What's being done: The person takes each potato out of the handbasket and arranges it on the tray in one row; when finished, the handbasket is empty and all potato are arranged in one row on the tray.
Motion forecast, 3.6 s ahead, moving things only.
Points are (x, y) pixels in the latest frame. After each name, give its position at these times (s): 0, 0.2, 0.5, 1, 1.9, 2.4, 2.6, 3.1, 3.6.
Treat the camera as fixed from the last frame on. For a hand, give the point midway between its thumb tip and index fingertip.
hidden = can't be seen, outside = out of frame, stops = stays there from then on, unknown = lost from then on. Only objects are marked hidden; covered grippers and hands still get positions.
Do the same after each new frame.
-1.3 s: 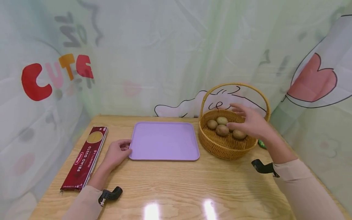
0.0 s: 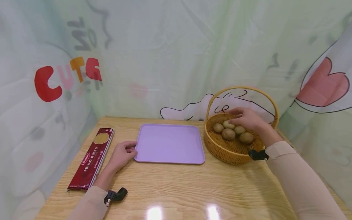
round brown potato: (228, 134) (228, 134) (228, 134) (228, 134) (228, 133) (226, 125) (224, 126) (212, 128) (191, 130)
right hand: (235, 117) (235, 119) (235, 123) (233, 131) (234, 130) (235, 124) (234, 124) (220, 127) (200, 128)

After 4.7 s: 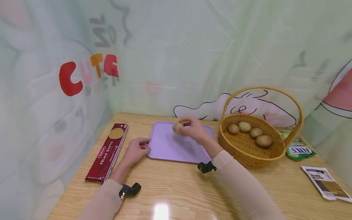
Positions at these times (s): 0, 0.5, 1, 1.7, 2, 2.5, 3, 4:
round brown potato: (178, 128) (168, 126) (162, 126) stops
right hand: (187, 126) (177, 125) (171, 124) (172, 123) (177, 123) (188, 123) (198, 122) (236, 112)

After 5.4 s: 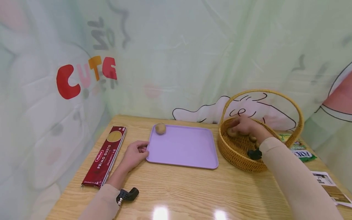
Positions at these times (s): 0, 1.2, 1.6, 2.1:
small brown potato: (232, 132) (235, 131) (235, 128) (223, 130)
right hand: (238, 128) (241, 130) (241, 128) (228, 129)

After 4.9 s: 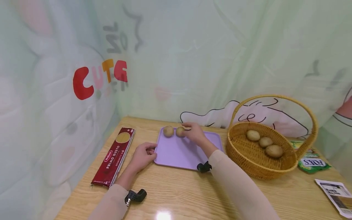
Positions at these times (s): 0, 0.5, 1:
right hand: (189, 129) (200, 127) (213, 124)

